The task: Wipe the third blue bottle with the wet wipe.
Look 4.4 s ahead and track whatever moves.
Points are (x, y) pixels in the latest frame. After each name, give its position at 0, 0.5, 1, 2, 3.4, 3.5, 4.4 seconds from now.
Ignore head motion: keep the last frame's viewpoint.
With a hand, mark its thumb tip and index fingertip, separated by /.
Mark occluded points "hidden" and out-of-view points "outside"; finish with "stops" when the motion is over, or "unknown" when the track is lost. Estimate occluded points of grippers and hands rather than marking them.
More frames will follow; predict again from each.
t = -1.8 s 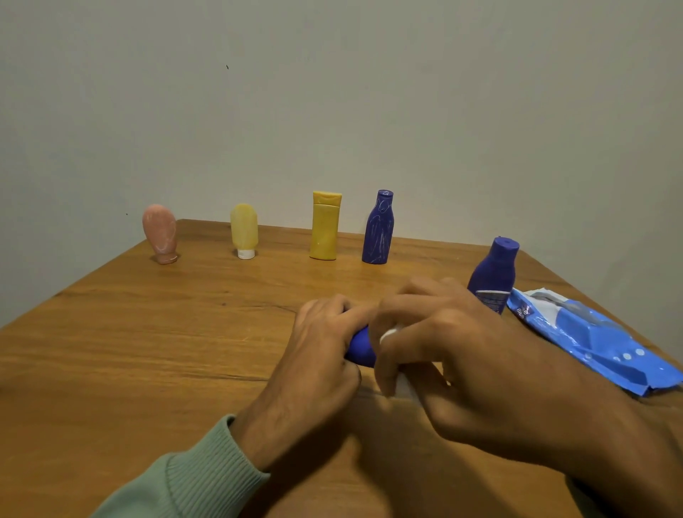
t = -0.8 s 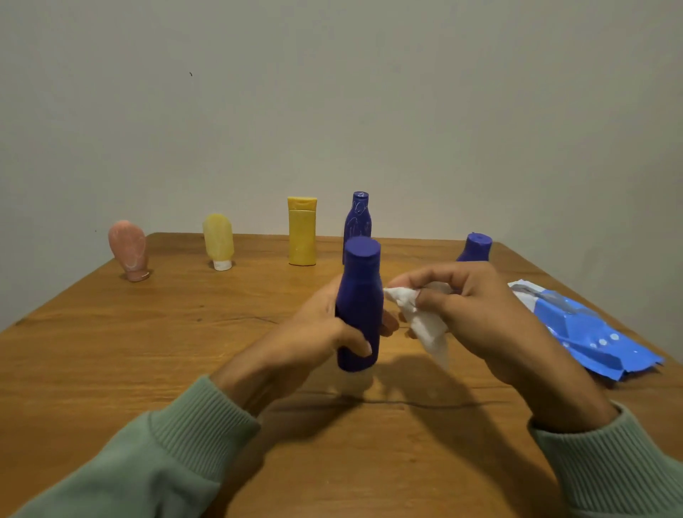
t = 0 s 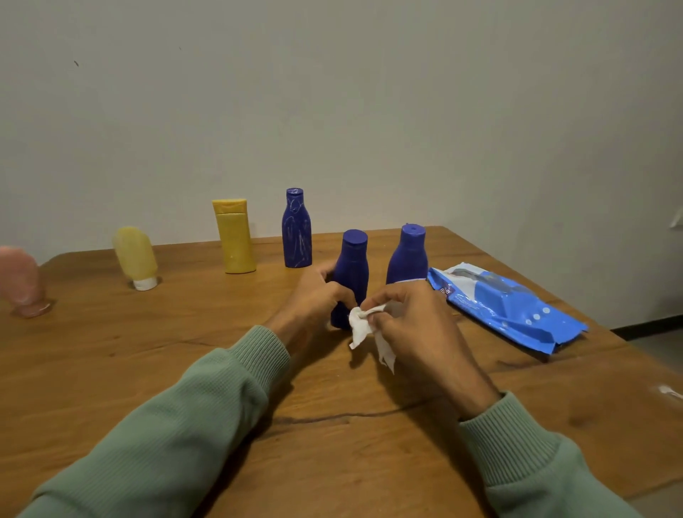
plain blue bottle: (350, 278) (334, 278) (315, 279) (263, 274) stops
blue bottle with white scribbles: (297, 229) (297, 229) (297, 229) (297, 229) (207, 259) (207, 269) (222, 288)
white wet wipe: (370, 331) (366, 335) (358, 339) (263, 304) (264, 306) (259, 318) (226, 375)
left hand: (355, 304)/(360, 279) (353, 300)/(356, 274) (345, 302)/(347, 267) (295, 263)/(282, 233) (223, 309)/(251, 266) (212, 307)/(254, 281) (192, 292)/(260, 294)
right hand: (369, 310)/(359, 298) (367, 316)/(356, 304) (355, 321)/(345, 308) (273, 290)/(264, 286) (262, 279)/(253, 269) (255, 295)/(242, 280) (228, 367)/(203, 336)

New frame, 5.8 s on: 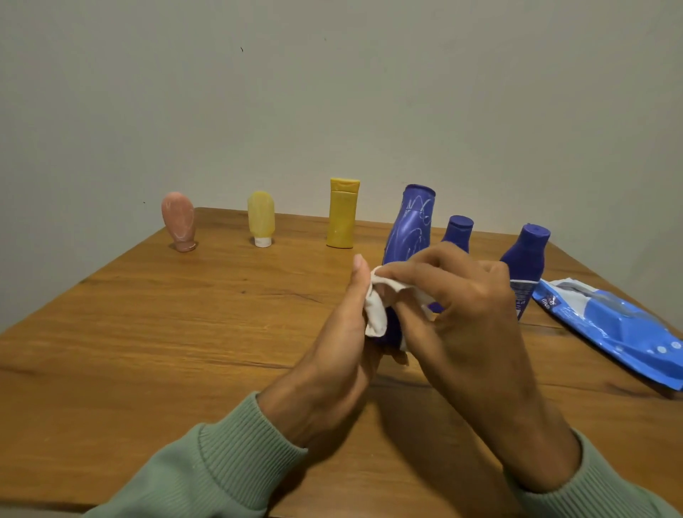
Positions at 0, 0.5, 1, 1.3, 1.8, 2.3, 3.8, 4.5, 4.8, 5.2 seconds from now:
blue bottle with white scribbles: (403, 256) (407, 275) (395, 266) (389, 267) (382, 265) (377, 263) (416, 281) (420, 304) (429, 296) (422, 291)
white wet wipe: (381, 302) (405, 295) (414, 299) (415, 301) (407, 320) (393, 301) (410, 279) (419, 266) (442, 253) (441, 245)
left hand: (364, 263)/(425, 282) (377, 271)/(425, 289) (364, 261)/(410, 272) (358, 263)/(409, 271) (355, 263)/(405, 275) (355, 258)/(407, 274) (386, 270)/(424, 309) (404, 284)/(430, 315) (405, 285)/(430, 314) (395, 274)/(437, 315)
right hand: (392, 288)/(377, 268) (404, 277)/(393, 254) (407, 282)/(400, 258) (405, 283)/(399, 266) (402, 307)/(387, 291) (394, 316)/(379, 276) (419, 272)/(405, 247) (432, 277)/(422, 259) (457, 265)/(445, 242) (451, 248)/(447, 225)

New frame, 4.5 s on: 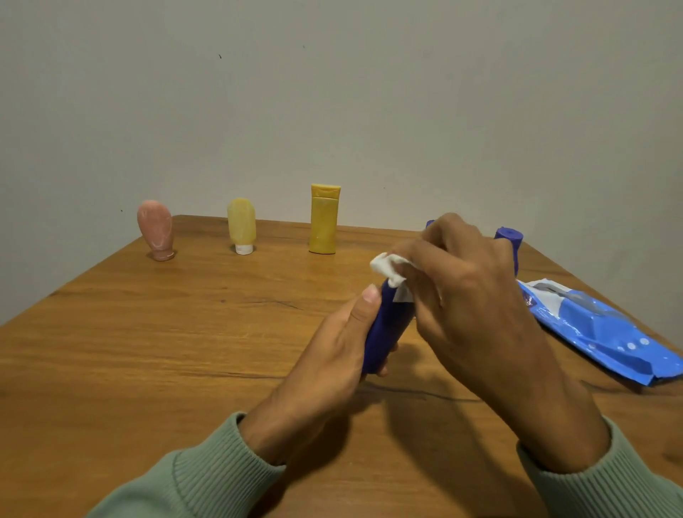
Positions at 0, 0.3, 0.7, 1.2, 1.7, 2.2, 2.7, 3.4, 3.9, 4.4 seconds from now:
blue bottle with white scribbles: (393, 310) (402, 302) (396, 297) (385, 284) (375, 279) (369, 273) (376, 279) (399, 296) (393, 290) (392, 289)
white wet wipe: (393, 272) (415, 258) (413, 251) (407, 258) (404, 270) (400, 267) (423, 252) (438, 239) (415, 249) (437, 243)
left hand: (377, 290)/(405, 320) (378, 291)/(405, 319) (369, 280)/(413, 320) (356, 269)/(413, 299) (350, 269)/(411, 297) (341, 267)/(404, 294) (344, 269)/(399, 301) (371, 286)/(407, 335) (363, 281)/(401, 321) (363, 275)/(414, 315)
right hand: (405, 283)/(396, 265) (429, 270)/(418, 248) (423, 254)/(419, 231) (416, 254)/(409, 226) (411, 262)/(401, 239) (407, 263)/(399, 241) (422, 243)/(420, 221) (449, 229)/(446, 206) (429, 245)/(423, 221) (437, 232)/(438, 209)

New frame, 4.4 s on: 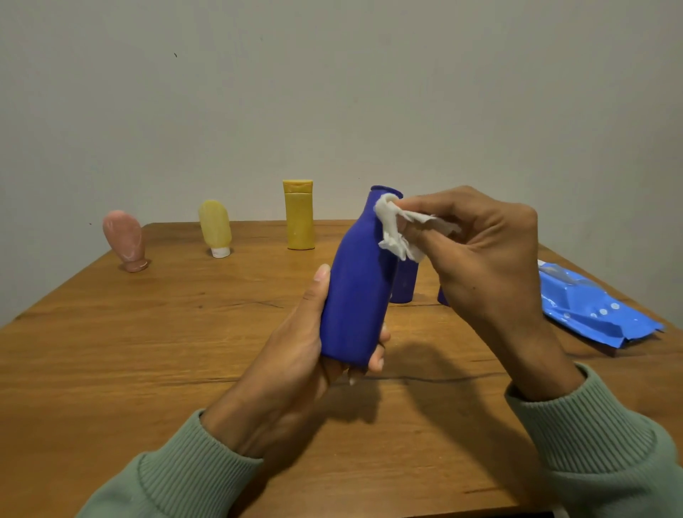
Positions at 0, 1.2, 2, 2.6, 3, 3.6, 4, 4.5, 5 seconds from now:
white wet wipe: (399, 228) (402, 229) (392, 238) (363, 268) (388, 239) (377, 248) (369, 260) (380, 249) (350, 307)
left hand: (331, 266)/(387, 302) (334, 270)/(390, 310) (330, 268)/(399, 299) (325, 267)/(386, 289) (336, 276)/(391, 303) (339, 277)/(386, 305) (333, 273)/(382, 300) (340, 277)/(377, 302) (323, 266)/(373, 292)
right hand: (398, 217)/(397, 193) (405, 217)/(400, 190) (392, 232)/(386, 212) (368, 264)/(356, 242) (389, 235)/(383, 210) (384, 241)/(374, 219) (375, 254)/(365, 231) (384, 246)/(377, 221) (356, 295)/(340, 277)

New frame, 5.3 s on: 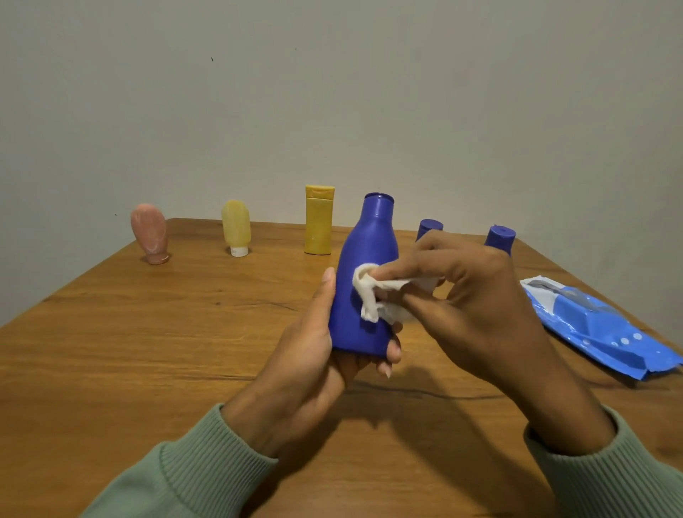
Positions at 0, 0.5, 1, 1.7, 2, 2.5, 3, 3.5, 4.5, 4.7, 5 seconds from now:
blue bottle with white scribbles: (365, 277) (363, 267) (359, 276) (363, 285) (350, 280) (347, 277) (350, 273) (359, 285) (351, 279) (350, 280) (339, 277)
white wet wipe: (378, 294) (404, 317) (401, 326) (406, 326) (406, 325) (389, 334) (346, 335) (351, 315) (367, 326) (366, 335) (362, 320)
left hand: (336, 266)/(393, 287) (336, 264)/(380, 276) (387, 291)/(373, 288) (366, 274)/(369, 269) (309, 254)/(380, 274) (324, 270)/(371, 270) (328, 270)/(382, 284) (331, 274)/(384, 288) (328, 272)/(385, 275) (319, 266)/(384, 275) (311, 262)/(384, 276)
right hand: (383, 288)/(371, 266) (399, 313)/(379, 291) (394, 323)/(375, 306) (402, 324)/(384, 308) (405, 321)/(386, 305) (380, 331)/(364, 314) (345, 330)/(326, 309) (351, 316)/(336, 290) (363, 324)/(341, 305) (364, 325)/(342, 307) (360, 328)/(341, 300)

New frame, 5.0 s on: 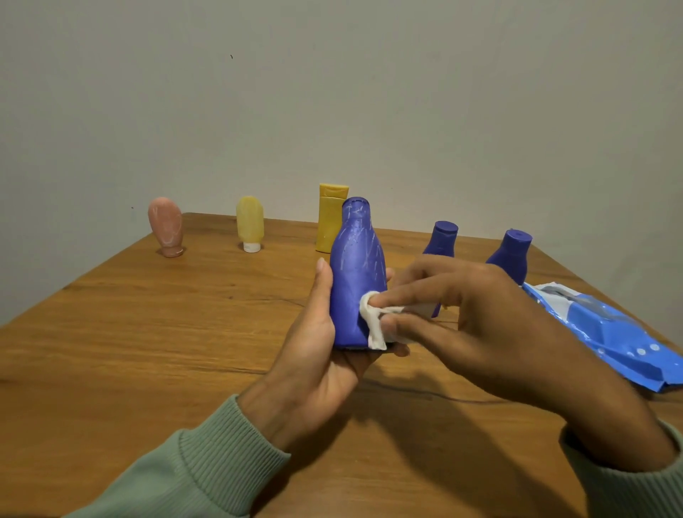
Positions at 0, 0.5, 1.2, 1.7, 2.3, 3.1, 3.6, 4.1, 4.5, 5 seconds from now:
blue bottle with white scribbles: (357, 276) (360, 270) (370, 274) (369, 276) (371, 275) (378, 279) (385, 286) (385, 288) (376, 281) (373, 277)
white wet wipe: (381, 318) (384, 336) (395, 311) (385, 308) (396, 297) (381, 309) (374, 297) (370, 298) (388, 302) (407, 277)
left hand: (330, 260)/(403, 275) (334, 259)/(395, 273) (344, 261)/(396, 277) (347, 261)/(400, 274) (350, 262)/(403, 277) (357, 269)/(397, 285) (355, 269)/(411, 295) (364, 278)/(401, 297) (351, 260)/(419, 291) (350, 256)/(421, 285)
right hand: (379, 327)/(361, 298) (383, 339)/(367, 318) (394, 317)/(379, 293) (387, 312)/(376, 288) (396, 295)/(385, 273) (382, 302)/(366, 276) (384, 292)/(365, 273) (380, 307)/(365, 282) (395, 296)/(380, 273) (405, 270)/(394, 247)

